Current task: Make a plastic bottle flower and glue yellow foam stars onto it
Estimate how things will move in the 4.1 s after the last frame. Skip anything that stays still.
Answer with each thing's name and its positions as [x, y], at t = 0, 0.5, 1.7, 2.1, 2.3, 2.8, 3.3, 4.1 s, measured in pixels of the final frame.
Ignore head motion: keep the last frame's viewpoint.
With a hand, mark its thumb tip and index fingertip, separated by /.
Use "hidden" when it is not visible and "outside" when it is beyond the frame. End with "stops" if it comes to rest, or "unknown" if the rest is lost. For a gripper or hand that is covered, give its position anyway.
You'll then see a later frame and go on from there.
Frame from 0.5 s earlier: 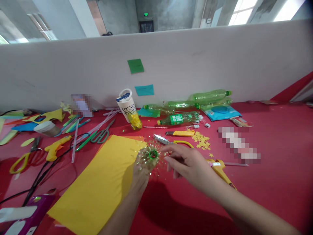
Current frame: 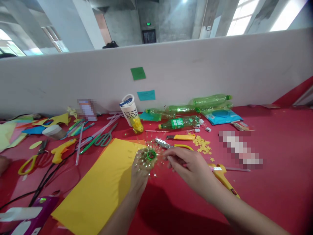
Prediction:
green plastic bottle flower: [151, 155] [156, 150] [155, 152] [155, 152] [154, 152] [157, 154] stops
left hand: [153, 159]/[146, 151] [160, 153]/[154, 146] [158, 155]/[153, 149] [156, 154]/[153, 149] [158, 154]/[153, 149] [160, 157]/[155, 150] [162, 157]/[156, 151] [162, 160]/[155, 150]
right hand: [172, 160]/[164, 159] [169, 155]/[165, 155] [171, 161]/[173, 156] [172, 162]/[172, 159] [169, 159]/[166, 159] [170, 158]/[169, 159] [176, 161]/[168, 152] [181, 162]/[172, 155]

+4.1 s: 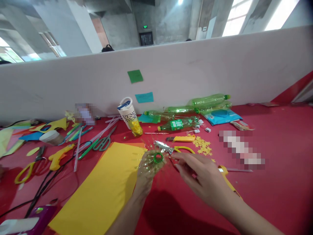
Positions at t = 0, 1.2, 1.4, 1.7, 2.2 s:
left hand: [162, 164]/[154, 153] [156, 164]/[148, 153] [158, 163]/[151, 153] [161, 164]/[154, 153] [161, 164]/[154, 154]
right hand: [181, 165]/[172, 159] [183, 161]/[176, 158] [187, 149]/[183, 148] [182, 148]/[180, 141] [182, 152]/[179, 143]

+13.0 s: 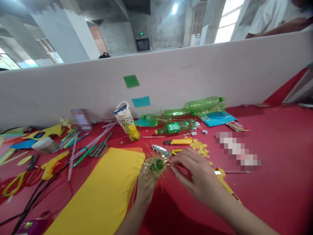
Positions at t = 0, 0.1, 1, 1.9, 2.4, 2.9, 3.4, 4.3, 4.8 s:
left hand: [162, 171]/[157, 160] [163, 172]/[157, 160] [162, 172]/[157, 161] [161, 170]/[158, 161] [160, 171]/[156, 160] [158, 170]/[152, 157] [159, 170]/[155, 157] [159, 169]/[159, 157] [153, 173]/[154, 160]
right hand: [175, 167]/[171, 168] [171, 169]/[171, 169] [169, 174]/[170, 176] [168, 172]/[163, 175] [168, 173]/[165, 176] [174, 178]/[170, 174] [184, 168]/[178, 171] [178, 153]/[173, 145] [172, 160]/[169, 160]

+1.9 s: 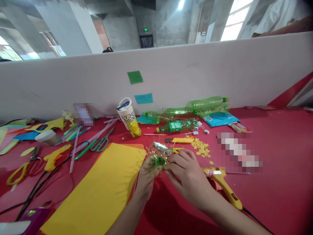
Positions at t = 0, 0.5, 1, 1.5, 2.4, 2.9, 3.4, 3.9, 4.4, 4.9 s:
green plastic bottle flower: [160, 161] [159, 160] [157, 159] [159, 159] [161, 160] [157, 163] [150, 160] [155, 170] [158, 169] [158, 169]
left hand: [162, 166]/[159, 158] [161, 167]/[157, 156] [159, 166]/[154, 153] [160, 166]/[157, 153] [160, 165]/[160, 154] [155, 168]/[156, 157] [153, 167]/[150, 152] [141, 178]/[146, 159] [135, 168]/[137, 160] [138, 167]/[143, 162]
right hand: [170, 168]/[165, 171] [169, 170]/[167, 172] [176, 174]/[172, 170] [187, 165]/[181, 168] [181, 150]/[176, 142] [173, 157]/[170, 157] [169, 167]/[166, 164] [170, 172]/[167, 171] [182, 164]/[178, 160] [213, 155]/[214, 156]

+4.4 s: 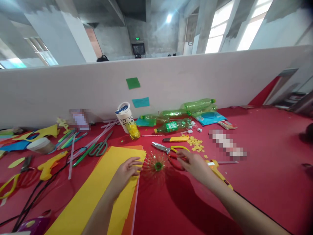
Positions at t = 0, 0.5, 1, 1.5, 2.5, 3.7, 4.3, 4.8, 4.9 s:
scissors with red and yellow handles: [169, 151] [169, 151] [169, 151] [169, 151] [169, 151] [169, 151] [169, 149] [164, 143] [164, 144]
small yellow foam star: hidden hidden hidden hidden hidden [170, 174] [144, 152] [151, 158] [152, 160]
left hand: [137, 166]/[139, 159] [142, 164]/[145, 159] [154, 168]/[159, 167] [145, 160]/[144, 153] [140, 159]/[139, 155] [168, 176]/[169, 179] [143, 157]/[142, 157] [151, 160]/[149, 162] [152, 162]/[152, 164]
right hand: [180, 158]/[177, 156] [207, 149]/[207, 150] [192, 153]/[191, 149] [194, 150]/[195, 152] [192, 151]/[194, 152] [173, 172]/[174, 176] [182, 156]/[182, 154] [172, 149]/[172, 144] [172, 160]/[171, 150]

